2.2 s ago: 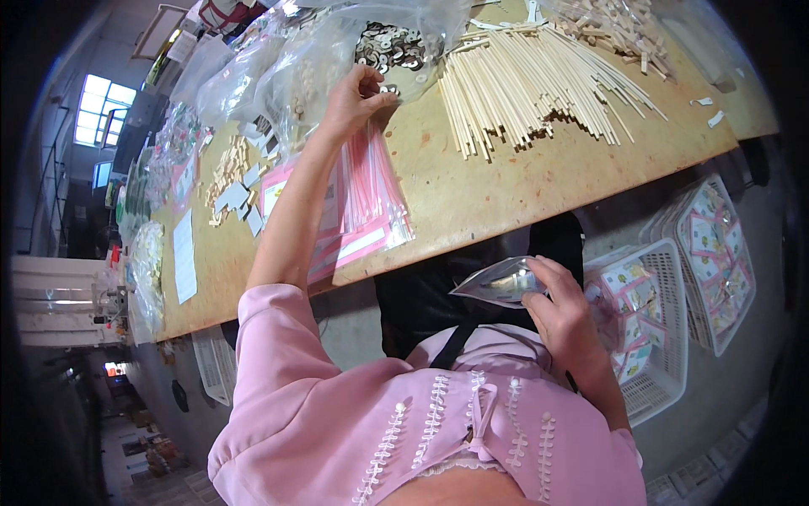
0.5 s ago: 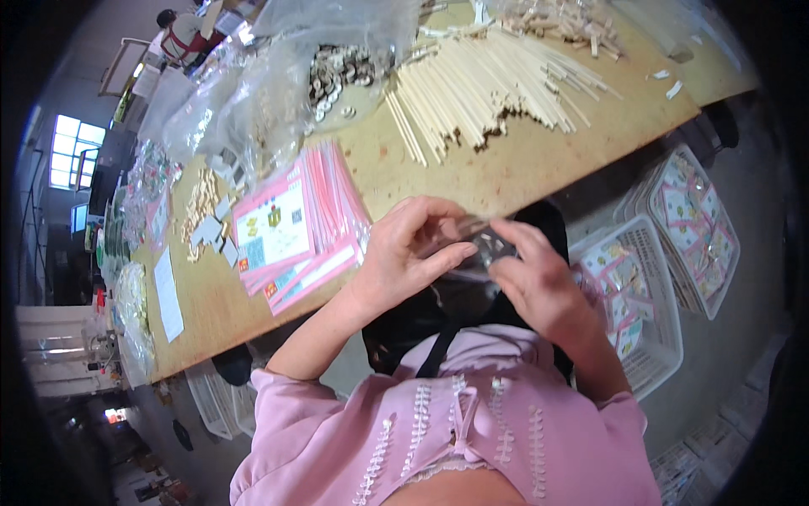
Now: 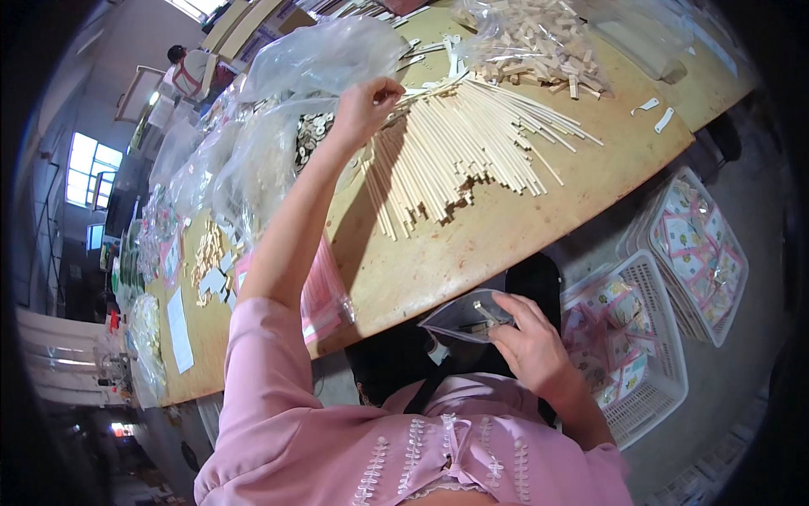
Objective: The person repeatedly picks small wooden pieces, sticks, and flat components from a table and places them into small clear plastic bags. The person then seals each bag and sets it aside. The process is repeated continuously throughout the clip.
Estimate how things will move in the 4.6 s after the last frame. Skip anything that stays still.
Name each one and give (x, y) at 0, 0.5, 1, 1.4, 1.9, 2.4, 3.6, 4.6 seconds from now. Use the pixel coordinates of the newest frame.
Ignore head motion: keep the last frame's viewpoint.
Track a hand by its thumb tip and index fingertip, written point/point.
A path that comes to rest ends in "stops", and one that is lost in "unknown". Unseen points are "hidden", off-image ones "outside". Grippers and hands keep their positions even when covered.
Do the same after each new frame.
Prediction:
clear zip bag with pink printed card: (465, 318) (471, 318) (489, 306) (494, 301) (507, 303) (491, 304) (517, 270) (454, 316)
few thin wooden sticks: (482, 311) (493, 295) (496, 296) hidden hidden hidden hidden hidden
flat white strips: hidden (442, 75) (404, 48) (548, 290) hidden hidden hidden hidden
handful of wooden blocks: hidden hidden hidden hidden (551, 69) (558, 94) (546, 216) (413, 351)
left hand: (394, 97)/(398, 91) (456, 74)/(432, 69) (423, 61)/(420, 66) (546, 283)/(554, 251) (551, 83)/(554, 50) (565, 113)/(570, 94) (538, 235)/(556, 223) (378, 338)/(384, 327)
right hand: (497, 341)/(496, 335) (510, 324)/(508, 318) (526, 324)/(525, 314) (538, 321)/(539, 312) (546, 334)/(549, 324) (535, 331)/(539, 319) (552, 297)/(554, 289) (457, 344)/(446, 342)

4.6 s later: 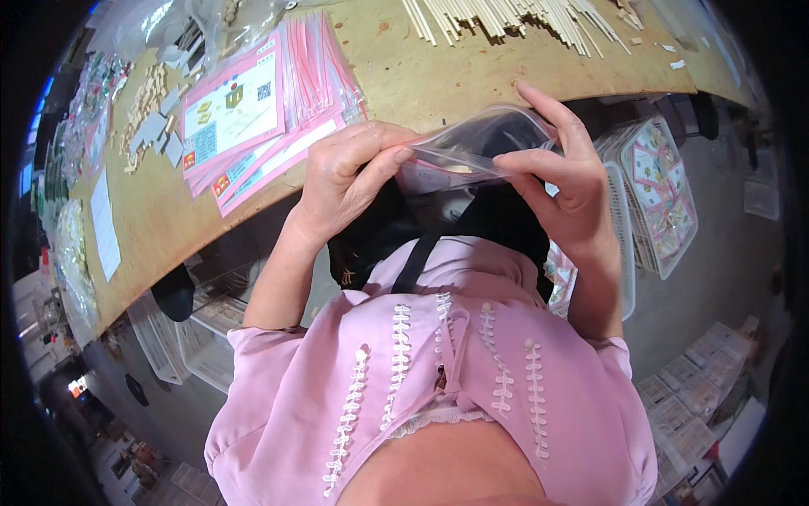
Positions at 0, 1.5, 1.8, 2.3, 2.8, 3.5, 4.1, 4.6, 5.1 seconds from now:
clear zip bag with pink printed card: (470, 152) (607, 178) (574, 224) hidden hidden hidden hidden hidden hidden
clear zip bag with pink printed card: (235, 106) (235, 106) (232, 110) (347, 133) (452, 172) (454, 166) (467, 185) (463, 188) (450, 188)
grey square cards: hidden hidden hidden hidden hidden hidden (141, 142) (131, 137) (182, 143)
left hand: (409, 149)/(414, 138) (319, 124)/(298, 120) (272, 129)/(265, 126) (405, 206)/(411, 197) (468, 219)/(470, 210) (436, 190)/(438, 184) (165, 138)/(156, 136) (138, 140)/(137, 144) (196, 148)/(176, 141)
right hand: (512, 164)/(508, 155) (657, 190)/(653, 185) (631, 224)/(632, 218) (438, 156)/(429, 169) (474, 202)/(471, 211) (475, 210)/(465, 183) (491, 191)/(491, 188) (494, 192)/(492, 186) (484, 184)/(484, 178)

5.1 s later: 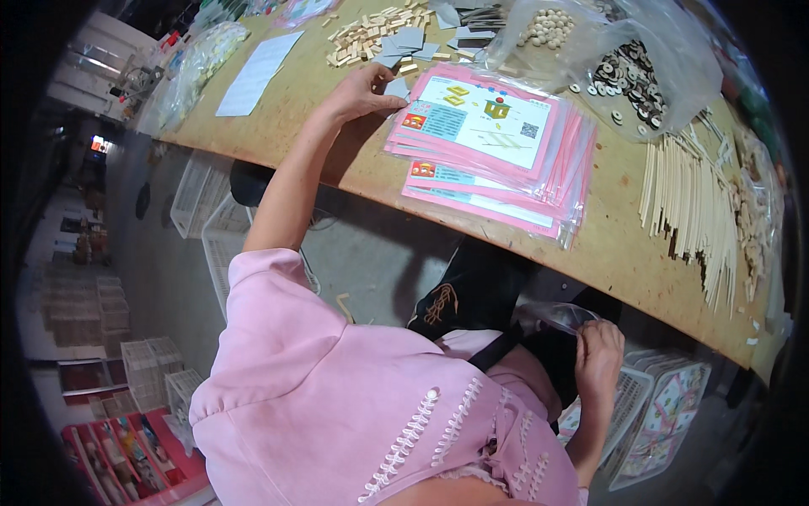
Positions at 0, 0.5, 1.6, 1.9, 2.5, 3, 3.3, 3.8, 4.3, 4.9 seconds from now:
clear zip bag with pink printed card: (559, 319) (581, 315) (557, 301) (555, 300) (557, 315) (566, 311) (586, 332) (576, 319) (589, 314) (605, 313)
grey square cards: (394, 89) (544, 213) hidden hidden hidden hidden hidden hidden hidden hidden
handful of small wooden blocks: (344, 53) (344, 53) (343, 56) (346, 55) (358, 111) (513, 211) hidden hidden hidden hidden
left hand: (404, 105)/(389, 80) (527, 190)/(529, 169) (346, 55)/(338, 54) (350, 56)/(340, 55) (362, 121)/(353, 86) (497, 218)/(514, 169) (564, 323)/(596, 321) (532, 52)/(538, 47) (537, 33)/(529, 27) (625, 135)/(634, 124)
right hand: (581, 336)/(584, 331) (594, 343)/(599, 336) (588, 335)/(591, 332) (585, 332)/(588, 329) (584, 338)/(586, 335) (583, 342)/(586, 334) (582, 338)/(584, 331) (582, 350)/(585, 345) (586, 349)/(590, 343) (597, 344)/(600, 343)

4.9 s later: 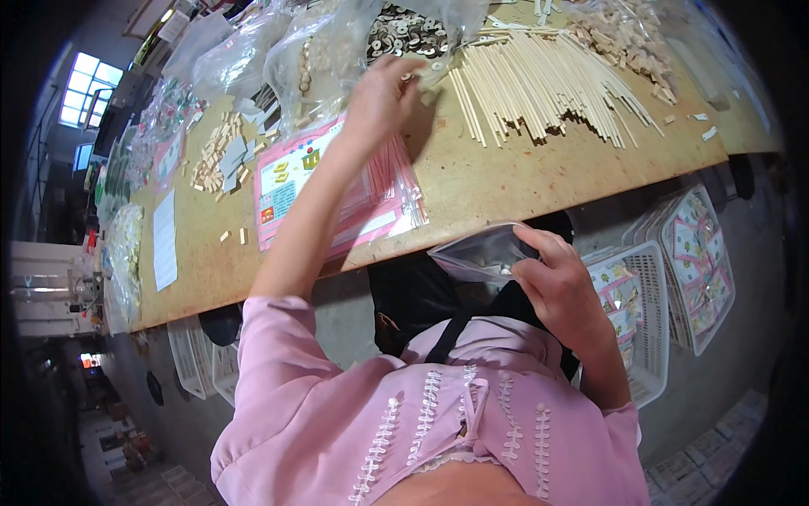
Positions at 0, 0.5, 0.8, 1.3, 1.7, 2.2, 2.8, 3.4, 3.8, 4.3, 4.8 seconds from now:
clear zip bag with pink printed card: (483, 254) (500, 260) (497, 249) (506, 262) (516, 257) (516, 241) (563, 245) (583, 234) (605, 223) (602, 230) (610, 228)
small round discs: (412, 76) (411, 94) (473, 138) hidden hidden hidden hidden hidden hidden hidden hidden
few thin wooden sticks: (465, 106) (465, 106) (465, 106) (472, 107) (458, 99) (542, 240) (580, 242) (597, 230) (631, 232) (629, 239) (635, 235)
flat white strips: hidden hidden hidden hidden hidden hidden (542, 8) (521, 12) (629, 94) hidden hidden
left hand: (425, 87)/(428, 70) (428, 99)/(420, 95) (485, 142)/(478, 137) (474, 82)/(464, 93) (450, 69)/(451, 79) (494, 182)/(484, 164) (517, 18)/(510, 15) (516, 10)/(506, 9) (599, 91)/(590, 88) (646, 102)/(658, 101) (649, 93)/(641, 77)
right hand: (525, 276)/(526, 273) (538, 286)/(539, 279) (534, 279)/(534, 271) (539, 289)/(539, 280) (552, 285)/(551, 277) (549, 272)/(549, 262) (587, 279)/(588, 267) (606, 262)/(609, 252) (621, 261)/(626, 253) (614, 271)/(618, 261) (620, 269)/(627, 258)

